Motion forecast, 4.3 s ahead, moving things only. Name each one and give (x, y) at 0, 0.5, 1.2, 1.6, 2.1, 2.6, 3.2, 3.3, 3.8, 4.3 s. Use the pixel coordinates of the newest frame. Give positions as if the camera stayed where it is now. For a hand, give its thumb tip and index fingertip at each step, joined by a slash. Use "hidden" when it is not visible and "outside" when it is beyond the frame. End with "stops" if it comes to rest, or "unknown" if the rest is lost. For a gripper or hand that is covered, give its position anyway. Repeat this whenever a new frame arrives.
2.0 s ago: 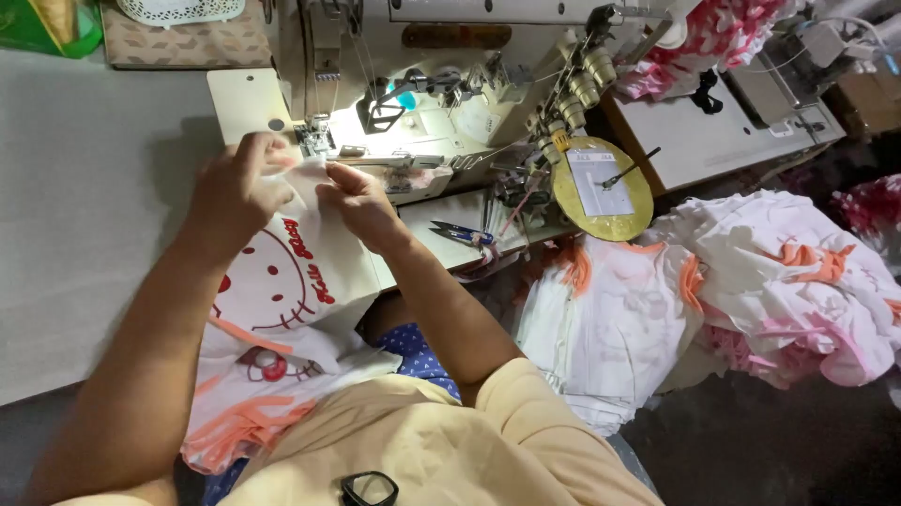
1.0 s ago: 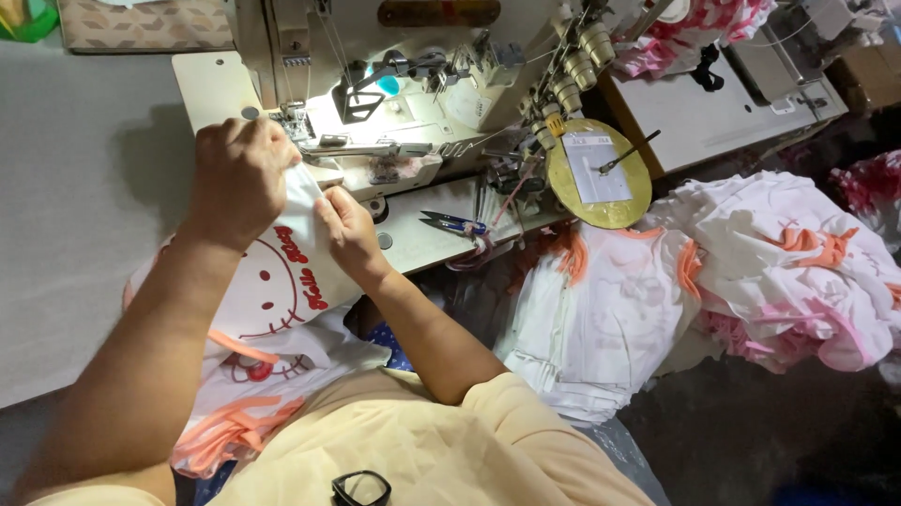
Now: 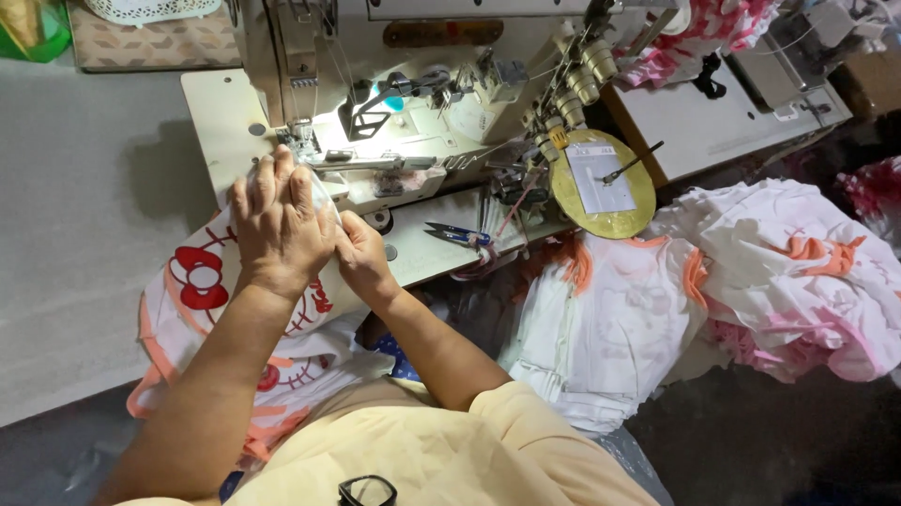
white Hello Kitty shirt with orange trim: (211, 288) (273, 267) (274, 260) (248, 256) (256, 200) (252, 213) (268, 226) (268, 224) (262, 208) (241, 171)
left hand: (328, 203)/(300, 172) (221, 301)/(242, 296) (197, 314)/(223, 299) (157, 262)/(182, 245) (233, 273)/(257, 273) (268, 313)/(266, 284) (226, 303)/(261, 270) (214, 298)/(259, 261) (203, 260)/(236, 214) (183, 178)/(203, 152)

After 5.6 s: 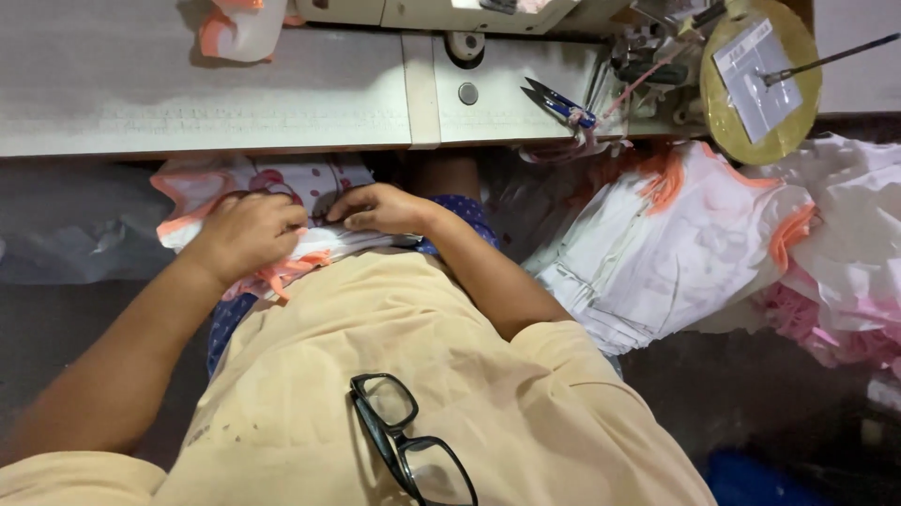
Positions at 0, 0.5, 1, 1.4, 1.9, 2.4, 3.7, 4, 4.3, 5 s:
white Hello Kitty shirt with orange trim: (289, 197) (299, 192) (360, 55) (359, 37) (350, 95) (291, 26) outside outside outside outside
left hand: (297, 231)/(300, 228) (194, 158)/(210, 154) outside outside outside outside (275, 211)/(259, 192) (314, 130)/(321, 113) (289, 124)/(323, 95) (294, 132)/(317, 77)
right hand: (346, 225)/(330, 220) (383, 188)/(374, 183) outside outside (397, 28)/(385, 51) outside/(405, 24) (407, 0)/(401, 37) (407, 13)/(391, 33) (405, 9)/(391, 29) (412, 13)/(399, 36)

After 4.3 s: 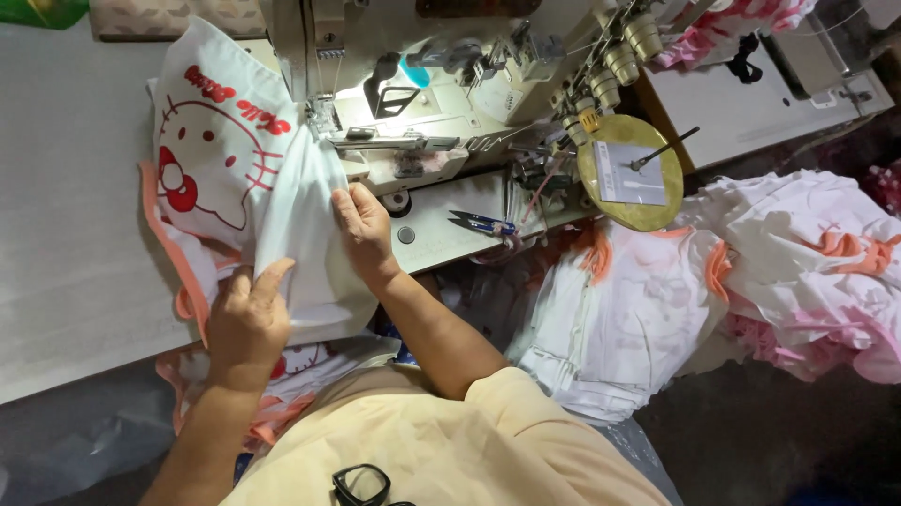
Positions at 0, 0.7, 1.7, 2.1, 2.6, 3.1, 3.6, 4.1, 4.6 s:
white Hello Kitty shirt with orange trim: (251, 190) (255, 193) (280, 167) (249, 145) (227, 194) (251, 94) stops
white Hello Kitty shirt with orange trim: (303, 368) (303, 368) (303, 368) (303, 368) (303, 368) (265, 369) (296, 371) (301, 357) (265, 356)
left hand: (265, 293)/(288, 265) (269, 300)/(281, 256) (202, 235)/(225, 198) (344, 208)/(343, 180) (316, 223)/(323, 211) (261, 406)/(279, 380) (271, 353)/(276, 362) (290, 362)/(280, 355) (177, 371)/(193, 360)
right hand: (341, 190)/(334, 206) (346, 193)/(340, 209) (346, 192)/(360, 217) (343, 189)/(338, 211) (340, 224)/(336, 235) (332, 354)/(323, 361) (336, 339)/(338, 336) (321, 316)/(342, 316) (359, 295)/(361, 289)

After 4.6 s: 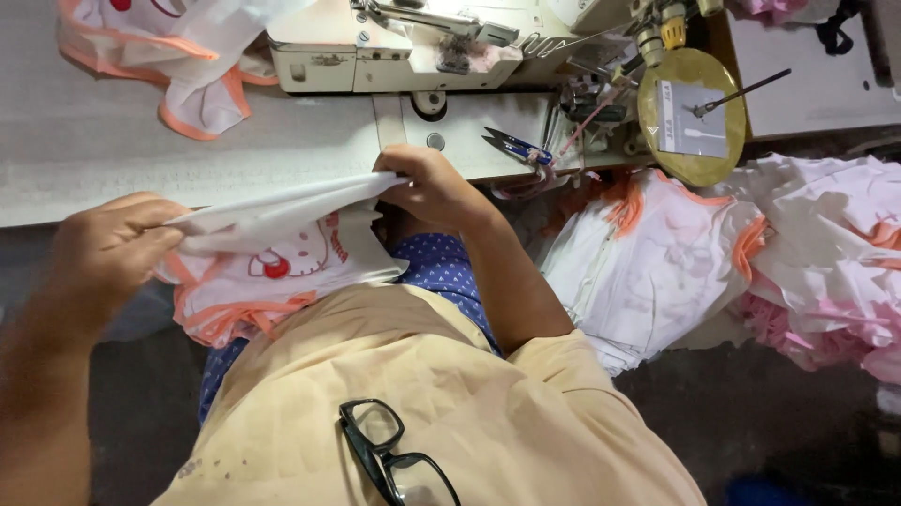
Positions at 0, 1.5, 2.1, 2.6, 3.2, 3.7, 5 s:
white Hello Kitty shirt with orange trim: (275, 222) (323, 127) (271, 99) (269, 80) (292, 83) (278, 38) (276, 55)
left hand: (177, 233)/(195, 226) (343, 29)/(356, 22) (372, 70)/(369, 21) (385, 57)/(368, 3) (179, 79)/(208, 53) (252, 193)/(277, 174) (290, 176)/(307, 169)
right hand: (379, 192)/(382, 185) (396, 81)/(395, 69) (379, 93)/(368, 108) (389, 80)/(374, 99) (378, 73)/(380, 104) (373, 74)/(376, 100) (393, 113)/(375, 116)

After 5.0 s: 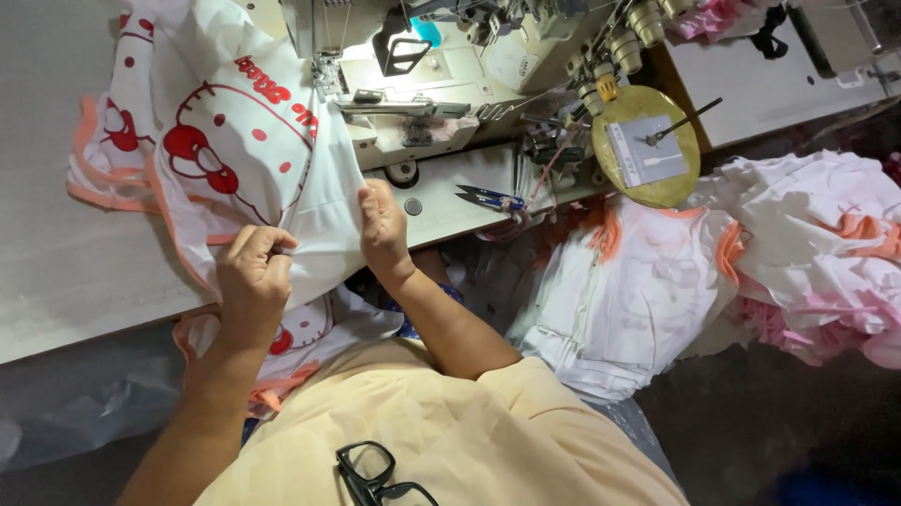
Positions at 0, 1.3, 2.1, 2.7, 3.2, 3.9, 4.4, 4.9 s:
white Hello Kitty shirt with orange trim: (253, 162) (230, 122) (260, 106) (177, 68) (234, 33) stops
white Hello Kitty shirt with orange trim: (303, 337) (303, 337) (303, 337) (303, 337) (303, 337) (278, 343) (289, 336) (333, 244)
left hand: (279, 258)/(293, 250) (260, 158)/(276, 158) (247, 41)/(222, 10) (323, 138)/(329, 115) (158, 249)/(158, 222) (292, 366)/(283, 344) (215, 319)/(224, 323) (321, 135)/(311, 83)
right hand: (365, 186)/(350, 191) (349, 156)/(342, 176) (344, 156)/(346, 176) (344, 154)/(339, 170) (344, 293)/(352, 298) (313, 321)/(312, 324) (345, 306)/(342, 303) (326, 149)/(323, 90)

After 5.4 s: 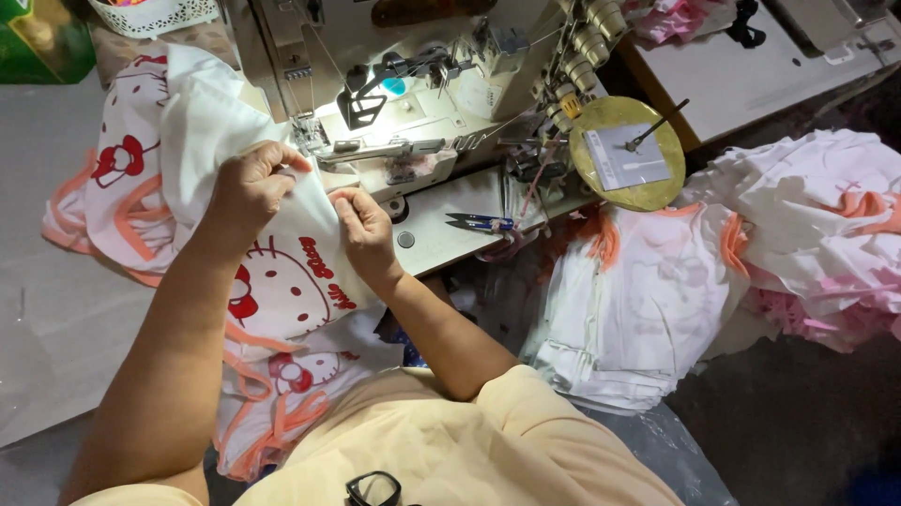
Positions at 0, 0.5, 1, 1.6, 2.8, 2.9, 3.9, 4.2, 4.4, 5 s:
white Hello Kitty shirt with orange trim: (289, 267) (250, 270) (266, 259) (251, 237) (240, 205) (239, 200) (262, 227) (248, 205) (247, 201) (250, 216)
left hand: (287, 186)/(306, 173) (321, 207)/(313, 178) (321, 205)/(296, 172) (157, 263)/(168, 235) (267, 296)/(273, 280) (258, 294)/(265, 267) (263, 145)/(269, 152) (133, 286)/(146, 293) (142, 298)/(113, 275) (270, 341)/(285, 325)
right hand: (340, 198)/(326, 200) (338, 221)/(333, 235) (338, 206)/(335, 222) (333, 204)/(349, 228) (334, 202)/(329, 221) (334, 201)/(328, 217) (353, 233)/(357, 220) (352, 236)/(355, 222) (353, 231)/(355, 214) (353, 224)/(341, 232)

